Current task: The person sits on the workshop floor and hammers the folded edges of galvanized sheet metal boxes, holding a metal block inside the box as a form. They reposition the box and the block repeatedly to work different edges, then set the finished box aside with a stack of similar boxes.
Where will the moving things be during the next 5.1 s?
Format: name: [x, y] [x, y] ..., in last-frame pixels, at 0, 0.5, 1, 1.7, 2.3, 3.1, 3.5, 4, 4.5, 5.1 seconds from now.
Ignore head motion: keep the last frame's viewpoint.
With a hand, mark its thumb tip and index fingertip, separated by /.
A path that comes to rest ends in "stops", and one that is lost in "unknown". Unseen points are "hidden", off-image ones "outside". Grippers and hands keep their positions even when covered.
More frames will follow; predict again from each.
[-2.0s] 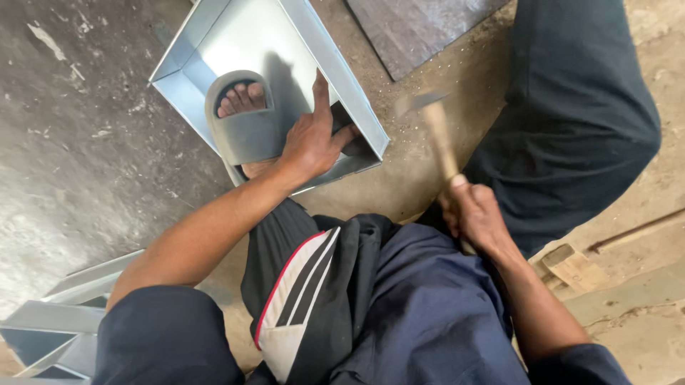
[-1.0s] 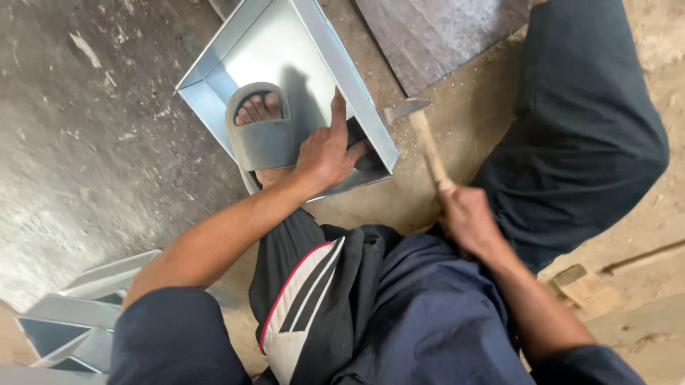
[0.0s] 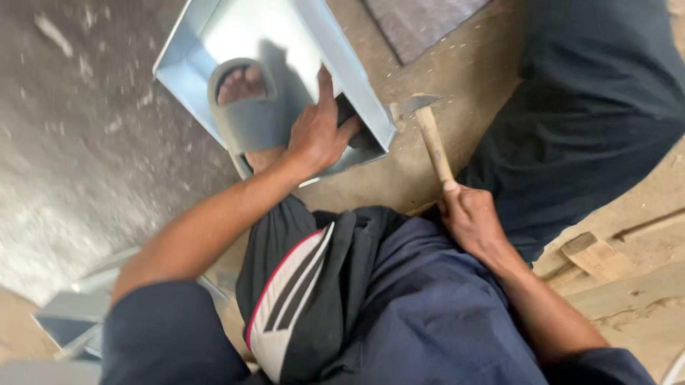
wooden-handled hammer: [436, 148] [438, 154] [440, 156] [454, 188] [414, 193] [426, 189] [460, 145] [415, 24] [413, 26] outside
dark metal block: [349, 118] [349, 118] [349, 117] [351, 114] [348, 108] [345, 110] [341, 99] [313, 92] outside outside
left hand: [359, 120]/[318, 58] [360, 120]/[317, 57] [360, 119]/[319, 56] [368, 118]/[318, 47] [364, 113]/[316, 39] [360, 112]/[314, 43] [347, 95]/[300, 27] [320, 93]/[293, 117] [234, 9]/outside outside
right hand: [467, 177]/[456, 205] [467, 183]/[455, 212] [463, 188]/[453, 214] [461, 187]/[448, 199] [408, 194]/[392, 222] [417, 202]/[412, 238] [454, 159]/[450, 191] [407, 38]/[401, 69] [402, 54]/[398, 77] [423, 7]/[430, 53]

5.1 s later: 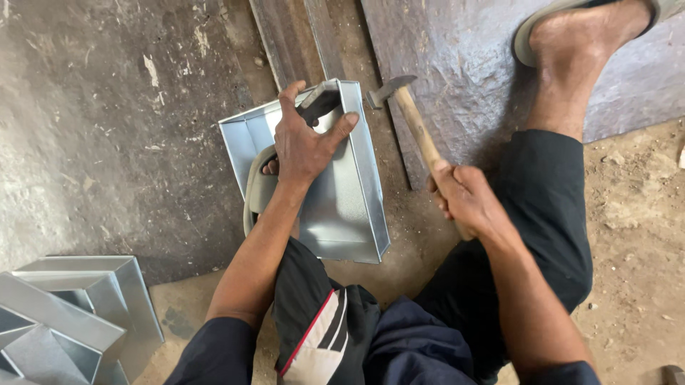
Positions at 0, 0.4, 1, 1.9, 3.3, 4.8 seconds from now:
wooden-handled hammer: [425, 141] [445, 92] [414, 117] [436, 106] [403, 128] [381, 132]
left hand: [352, 118]/[304, 85] [351, 116]/[305, 88] [349, 116]/[305, 90] [346, 117]/[302, 89] [343, 115]/[298, 87] [338, 114]/[293, 86]
right hand: [440, 163]/[435, 192] [448, 131]/[448, 161] [435, 147]/[437, 170] [432, 144]/[427, 175] [401, 162]/[388, 188] [388, 157]/[388, 183]

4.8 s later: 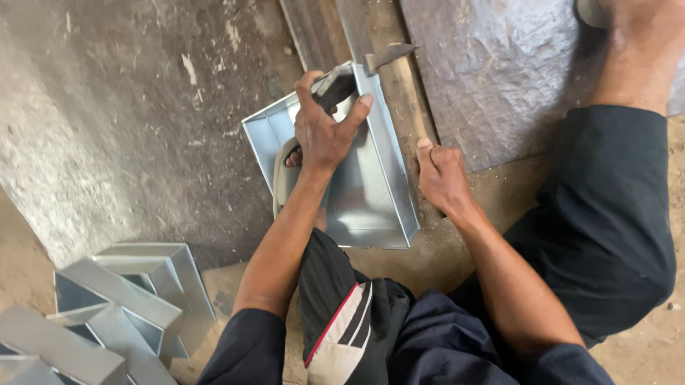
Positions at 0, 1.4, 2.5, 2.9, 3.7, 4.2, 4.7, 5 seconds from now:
wooden-handled hammer: [416, 115] [480, 152] [443, 117] [459, 121] [451, 137] [472, 121] [468, 114] [422, 124]
dark metal block: [336, 89] [364, 129] [350, 110] stops
left hand: [368, 100]/[321, 74] [369, 140]/[355, 94] [362, 137]/[363, 84] [364, 135]/[360, 82] [364, 136]/[359, 87] stops
right hand: [424, 142]/[425, 170] [482, 164]/[471, 191] [447, 149]/[432, 173] [452, 160]/[438, 186] [452, 171]/[439, 191] [457, 162]/[442, 184] [447, 159]/[435, 179] [439, 154]/[428, 183]

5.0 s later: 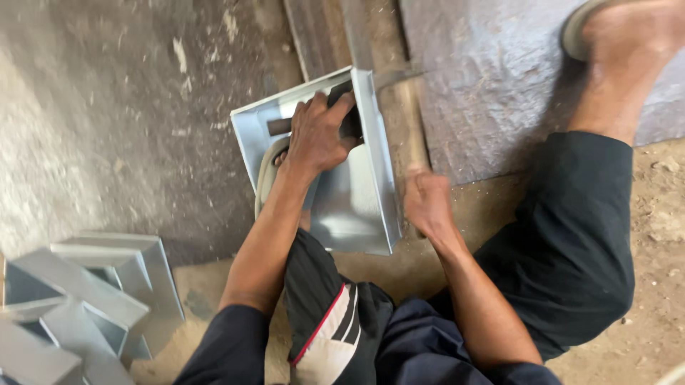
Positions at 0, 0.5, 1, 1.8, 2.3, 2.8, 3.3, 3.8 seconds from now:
wooden-handled hammer: [413, 134] [408, 132] [467, 94] [470, 95] [427, 125] [415, 133] [421, 126] [473, 228]
dark metal block: [342, 113] [342, 113] [348, 117] [349, 121] [347, 120] [345, 119] [347, 115] [374, 185]
left hand: [355, 141]/[355, 93] [355, 141]/[351, 94] [364, 149]/[361, 100] [362, 153]/[361, 105] [360, 151]/[357, 104] [361, 147]/[357, 101] [358, 129]/[356, 95] [377, 189]/[372, 128]
right hand: [427, 164]/[415, 192] [423, 157]/[410, 186] [464, 122]/[474, 85] [455, 122]/[463, 84] [414, 148]/[432, 115] [407, 143]/[404, 123] [417, 147]/[430, 113] [456, 237]/[451, 250]

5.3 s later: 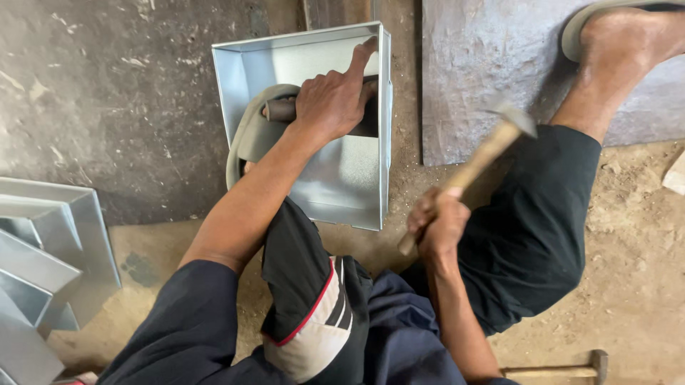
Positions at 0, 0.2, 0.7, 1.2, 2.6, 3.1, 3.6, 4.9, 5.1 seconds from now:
wooden-handled hammer: [474, 169] [495, 159] [434, 195] [417, 216] [474, 195] [451, 184] [430, 170] [406, 146] [408, 144]
dark metal block: [362, 108] [364, 104] [363, 147] [361, 162] [361, 131] [361, 122] [360, 110] [353, 100] [354, 100]
left hand: [371, 86]/[367, 39] [369, 83]/[366, 42] [365, 136]/[364, 77] [368, 151]/[364, 89] [367, 115]/[363, 52] [364, 103]/[363, 49] [362, 87]/[360, 44] [357, 69]/[354, 36] [357, 69]/[352, 40]
right hand: [440, 193]/[423, 204] [460, 182]/[439, 189] [438, 221]/[421, 238] [418, 241]/[405, 262] [432, 219]/[413, 236] [428, 208]/[410, 225] [423, 199]/[408, 216] [415, 177]/[401, 198] [408, 173]/[396, 195]

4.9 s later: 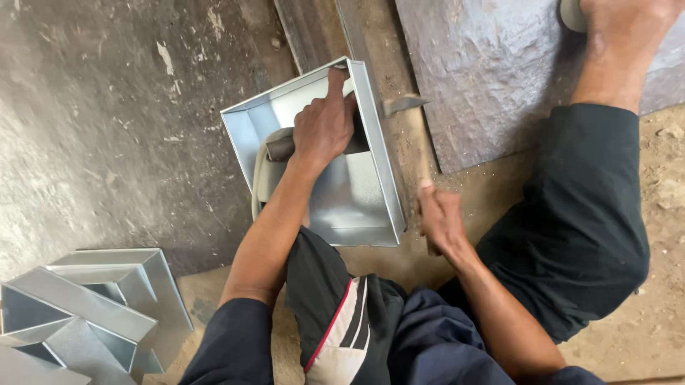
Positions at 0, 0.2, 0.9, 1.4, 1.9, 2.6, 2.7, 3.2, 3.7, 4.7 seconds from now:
wooden-handled hammer: [418, 158] [419, 156] [590, 218] [573, 241] [489, 145] [476, 149] [472, 146] [477, 138] [472, 146] [472, 146]
galvanized sheet metal box: [318, 155] [318, 155] [318, 155] [318, 155] [318, 155] [318, 155] [318, 155] [318, 155] [299, 138] [257, 152]
dark metal block: [352, 129] [352, 129] [301, 140] [262, 280] [259, 303] [259, 303] [259, 303] [259, 303] [259, 303] hidden
left hand: [351, 99]/[343, 72] [352, 100]/[342, 75] [286, 110]/[283, 92] [253, 259]/[244, 262] [269, 211]/[256, 177] [315, 333]/[291, 308] [328, 369]/[312, 346] [337, 283]/[334, 256] [319, 210]/[318, 201] [189, 193]/[190, 176]
right hand: [435, 186]/[427, 210] [426, 184]/[420, 207] [545, 231]/[532, 255] [532, 246]/[531, 265] [465, 148]/[470, 165] [440, 150]/[443, 157] [437, 150]/[439, 155] [460, 153]/[472, 144] [475, 211]/[474, 206] [390, 148]/[385, 128]

